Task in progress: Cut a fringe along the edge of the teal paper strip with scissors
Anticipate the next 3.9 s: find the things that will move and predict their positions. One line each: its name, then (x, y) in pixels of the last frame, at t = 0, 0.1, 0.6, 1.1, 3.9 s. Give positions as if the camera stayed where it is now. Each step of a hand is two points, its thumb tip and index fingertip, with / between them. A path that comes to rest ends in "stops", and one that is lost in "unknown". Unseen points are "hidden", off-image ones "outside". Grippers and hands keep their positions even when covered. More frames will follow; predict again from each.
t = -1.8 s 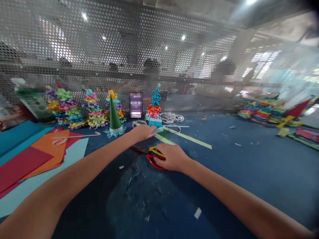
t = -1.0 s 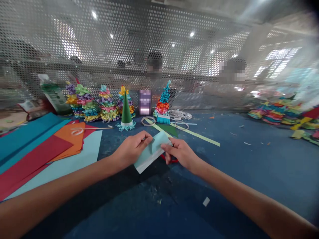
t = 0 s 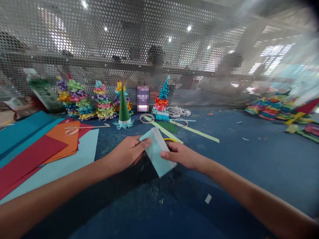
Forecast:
small folded light blue paper: (158, 151) (155, 143) (155, 146) (147, 162) (132, 144)
left hand: (154, 141)/(140, 158) (150, 139)/(138, 156) (148, 146)/(139, 154) (155, 150)/(143, 159) (136, 132)/(136, 129)
right hand: (155, 153)/(154, 153) (159, 147)/(157, 148) (162, 143)/(161, 143) (158, 149)/(164, 155) (248, 99)/(246, 99)

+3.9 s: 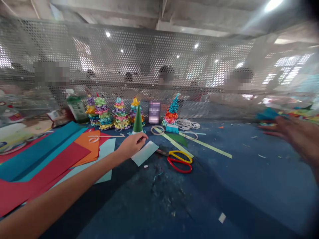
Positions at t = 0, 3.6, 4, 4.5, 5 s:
red and yellow scissors: (172, 157) hidden (171, 160) (173, 147) (158, 145)
left hand: (149, 143)/(149, 139) (69, 129)/(78, 130) (143, 173)/(148, 162) (138, 168)/(141, 168) (138, 161)/(136, 166)

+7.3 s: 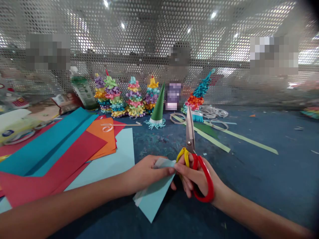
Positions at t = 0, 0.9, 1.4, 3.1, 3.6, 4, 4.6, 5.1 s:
red and yellow scissors: (192, 157) (204, 167) (206, 176) (222, 144) (241, 159) stops
small folded light blue paper: (156, 191) (144, 178) (144, 179) (143, 201) stops
fringed teal paper strip: hidden hidden hidden hidden hidden (176, 163) (189, 140) (184, 147)
left hand: (180, 172)/(173, 178) (163, 153)/(163, 158) (163, 157)/(164, 166) unknown
right hand: (170, 163)/(179, 169) (192, 180)/(206, 180) (190, 193)/(207, 191) (221, 137)/(224, 146) (166, 141)/(153, 150) (195, 160)/(181, 155) (217, 119)/(204, 124) (206, 127)/(201, 132)

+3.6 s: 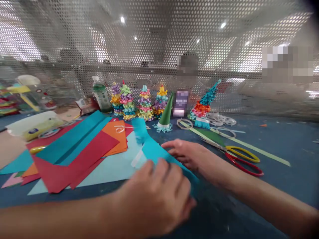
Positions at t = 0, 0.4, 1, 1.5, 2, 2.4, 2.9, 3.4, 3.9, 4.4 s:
red and yellow scissors: (230, 153) (230, 153) (230, 153) (230, 153) (230, 153) (230, 153) (230, 153) (228, 151) (218, 149) hidden
fringed teal paper strip: hidden (181, 163) (194, 143) (189, 148) (173, 139) (192, 137) (153, 175) (153, 176) (152, 178) (158, 171)
right hand: (174, 141)/(161, 150) (200, 162)/(186, 157) (220, 126)/(209, 129) (210, 132)/(206, 136) (195, 141)/(187, 139) (181, 151)/(181, 141) (212, 145)/(212, 143) (228, 155)/(229, 157) (230, 159)/(224, 150) unknown

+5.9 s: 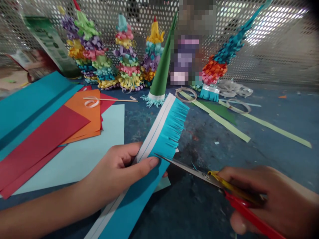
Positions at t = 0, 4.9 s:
red and yellow scissors: (219, 185) (220, 201)
fringed teal paper strip: (142, 169) (144, 180)
left hand: (169, 163)/(163, 168) (170, 168)/(166, 183)
right hand: (207, 209)/(220, 196) (214, 227)/(229, 232)

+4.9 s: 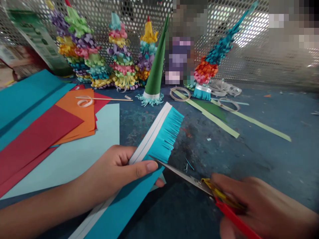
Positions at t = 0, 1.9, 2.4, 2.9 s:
fringed teal paper strip: (140, 176) (139, 170) stops
left hand: (164, 164)/(161, 178) (166, 175)/(162, 183) (165, 171)/(161, 181) (165, 171)/(161, 184)

